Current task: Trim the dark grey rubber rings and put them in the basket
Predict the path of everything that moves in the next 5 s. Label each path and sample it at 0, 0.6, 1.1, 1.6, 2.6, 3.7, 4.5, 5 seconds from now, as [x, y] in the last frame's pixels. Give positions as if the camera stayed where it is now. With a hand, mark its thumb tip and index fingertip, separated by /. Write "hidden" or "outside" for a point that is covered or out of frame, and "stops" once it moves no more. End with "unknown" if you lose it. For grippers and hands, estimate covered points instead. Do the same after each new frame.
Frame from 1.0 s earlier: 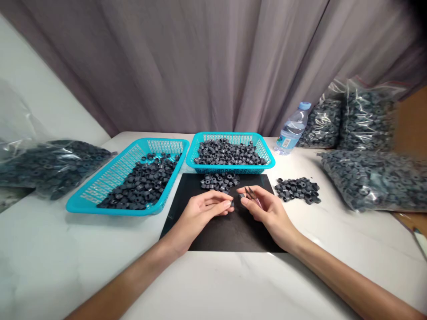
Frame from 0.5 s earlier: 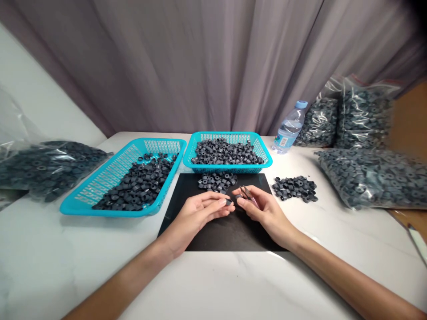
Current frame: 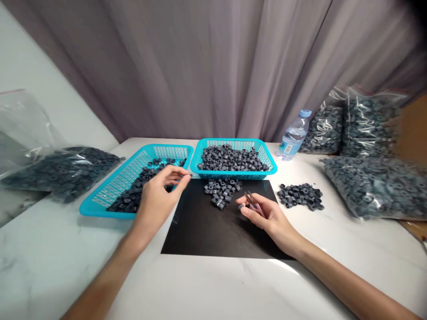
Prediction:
pink-handled thread snips: [253, 204] [254, 204] [253, 196] [246, 202] [254, 204] [253, 199] [246, 212] [250, 209]
dark grey rubber ring: [242, 207] [233, 216] [232, 212] [232, 212] [235, 205] [226, 195] [230, 214] [238, 213]
left hand: [189, 178]/[187, 178] [239, 226]/[246, 218] [233, 217]/[238, 212] [234, 216]/[238, 209] [238, 210]/[234, 204] [224, 195]/[225, 190] [239, 225]/[246, 212] [242, 218]/[239, 214]
right hand: [243, 208]/[239, 204] [239, 214]/[237, 208] [247, 197]/[238, 198] [244, 204]/[232, 196] [244, 203]/[248, 207] [248, 200]/[245, 203] [238, 216]/[238, 217] [241, 211]/[243, 214]

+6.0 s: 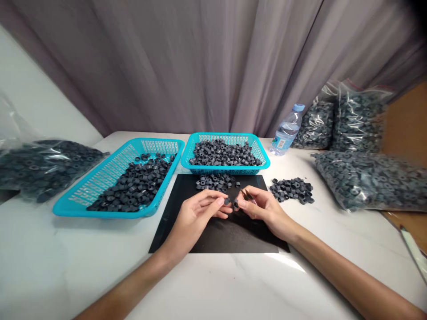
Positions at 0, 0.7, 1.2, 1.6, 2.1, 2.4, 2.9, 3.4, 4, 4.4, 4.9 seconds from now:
dark grey rubber ring: [227, 202] [225, 200] [227, 202] [225, 206] [227, 208] [229, 212] [229, 211] [229, 211] [230, 213] hidden hidden
left hand: [227, 198]/[228, 199] [223, 196]/[230, 199] [228, 206]/[230, 199] [225, 211]/[231, 203] [230, 214]/[233, 207] [234, 217]/[235, 211] [234, 217]/[234, 212] [233, 216]/[234, 212] [235, 219]/[235, 212] [171, 177]/[169, 175] [236, 225]/[240, 202]
right hand: [240, 201]/[240, 206] [240, 201]/[238, 200] [237, 206]/[234, 203] [236, 210]/[239, 205] [238, 207]/[239, 212] [238, 210]/[239, 215] [240, 206]/[244, 214] [237, 211]/[240, 216] [239, 208]/[243, 215] stops

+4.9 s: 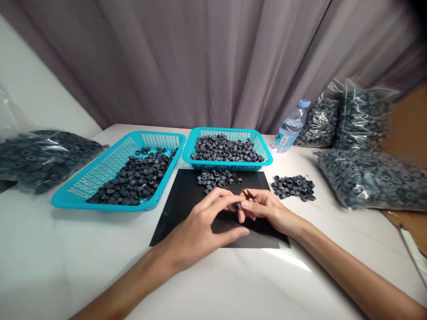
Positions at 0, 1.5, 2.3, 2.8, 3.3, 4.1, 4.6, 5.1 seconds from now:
pink-handled thread snips: [250, 197] [253, 196] [250, 195] [242, 199] [237, 197] stops
dark grey rubber ring: [238, 206] [239, 206] [226, 193] [226, 197] [227, 197] stops
left hand: [237, 220]/[242, 197] [239, 209]/[238, 210] [226, 195]/[228, 190] [225, 197]/[229, 192] [226, 200]/[229, 192] [225, 201]/[229, 193] stops
right hand: [241, 202]/[243, 211] [242, 203]/[245, 211] [243, 201]/[236, 180] [242, 205]/[235, 183] stops

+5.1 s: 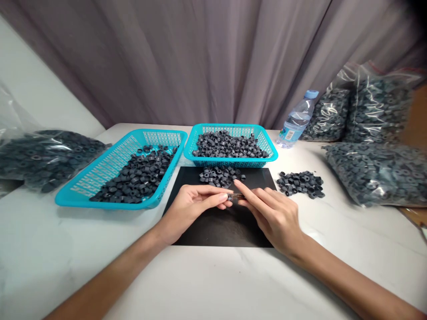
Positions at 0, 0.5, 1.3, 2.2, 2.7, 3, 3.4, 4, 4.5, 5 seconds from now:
pink-handled thread snips: [239, 196] [239, 198] [239, 196] [239, 196] [241, 194] [238, 196] [237, 196] [253, 183] [250, 188] [263, 185]
dark grey rubber ring: [230, 197] [229, 198] [229, 197] [229, 198] [230, 197] [228, 196] [228, 197] [226, 196] [223, 192] [219, 190]
left hand: [228, 197]/[232, 192] [229, 196]/[234, 194] [228, 195]/[232, 191] [229, 197]/[233, 193] [229, 197]/[234, 193] [228, 196]/[231, 191] [227, 197]/[230, 192] [230, 198]/[231, 192] [221, 186]/[230, 192] [210, 178]/[226, 194]
right hand: [244, 201]/[237, 182] [245, 201]/[236, 183] [245, 200]/[237, 181] [244, 200]/[235, 182] [247, 199]/[237, 182] [245, 201]/[237, 182] [243, 201]/[235, 182] [250, 186]/[246, 175] [248, 188]/[237, 183] [253, 182]/[243, 186]

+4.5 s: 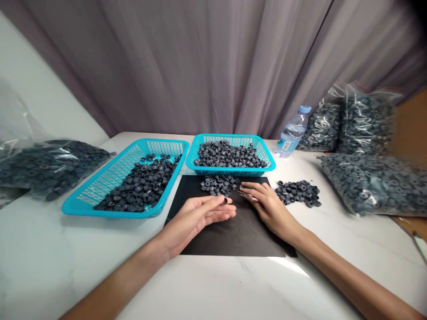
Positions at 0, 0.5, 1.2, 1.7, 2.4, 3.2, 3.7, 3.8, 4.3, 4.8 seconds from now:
pink-handled thread snips: [251, 196] [263, 194] [258, 193] [258, 193] [258, 196] [258, 195] [259, 198] [260, 197] [259, 196] [251, 200]
long turquoise basket of flat rings: [131, 178] [131, 178] [131, 178] [131, 178] [131, 178] [130, 187] stops
dark grey rubber ring: hidden [243, 194] [242, 199] [243, 198] [244, 198] [235, 207] [232, 211] [233, 211] [232, 209] [234, 208]
left hand: [224, 195]/[232, 201] [213, 186]/[228, 202] [134, 167]/[156, 161] [203, 190]/[205, 181] [199, 184]/[203, 181] [213, 197]/[202, 179] [231, 218]/[236, 210] [232, 218]/[237, 210] [232, 216]/[238, 204] [234, 208]/[235, 205]
right hand: [249, 197]/[238, 192] [254, 191]/[244, 195] [251, 192]/[244, 200] [252, 192]/[244, 200] [251, 192]/[245, 201] [247, 195]/[236, 207] [248, 197]/[235, 209] [248, 197]/[236, 210] [249, 197]/[236, 210] [254, 196]/[241, 192]

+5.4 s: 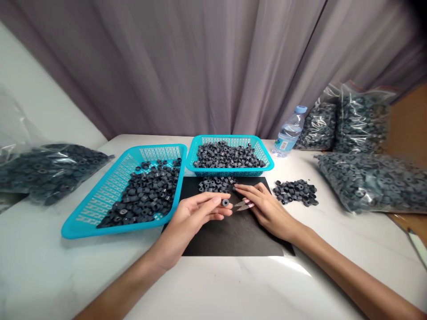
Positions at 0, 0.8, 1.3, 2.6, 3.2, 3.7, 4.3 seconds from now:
pink-handled thread snips: [244, 205] [258, 191] [253, 200] [257, 190] [255, 189] [236, 186] [234, 186]
long turquoise basket of flat rings: [132, 190] [132, 190] [132, 190] [132, 190] [132, 190] [123, 190] [123, 180]
dark grey rubber ring: hidden [237, 206] [235, 217] [233, 211] [221, 197] hidden hidden
left hand: [221, 197]/[231, 196] [205, 195]/[206, 188] [232, 224]/[239, 215] [237, 214]/[239, 205] [214, 201]/[220, 196] [192, 193]/[181, 176] [206, 200]/[211, 192]
right hand: [249, 202]/[232, 189] [247, 190]/[238, 211] [240, 210]/[241, 220] [248, 191]/[244, 208] [247, 191]/[241, 209] [234, 188]/[225, 188] [233, 187]/[224, 187]

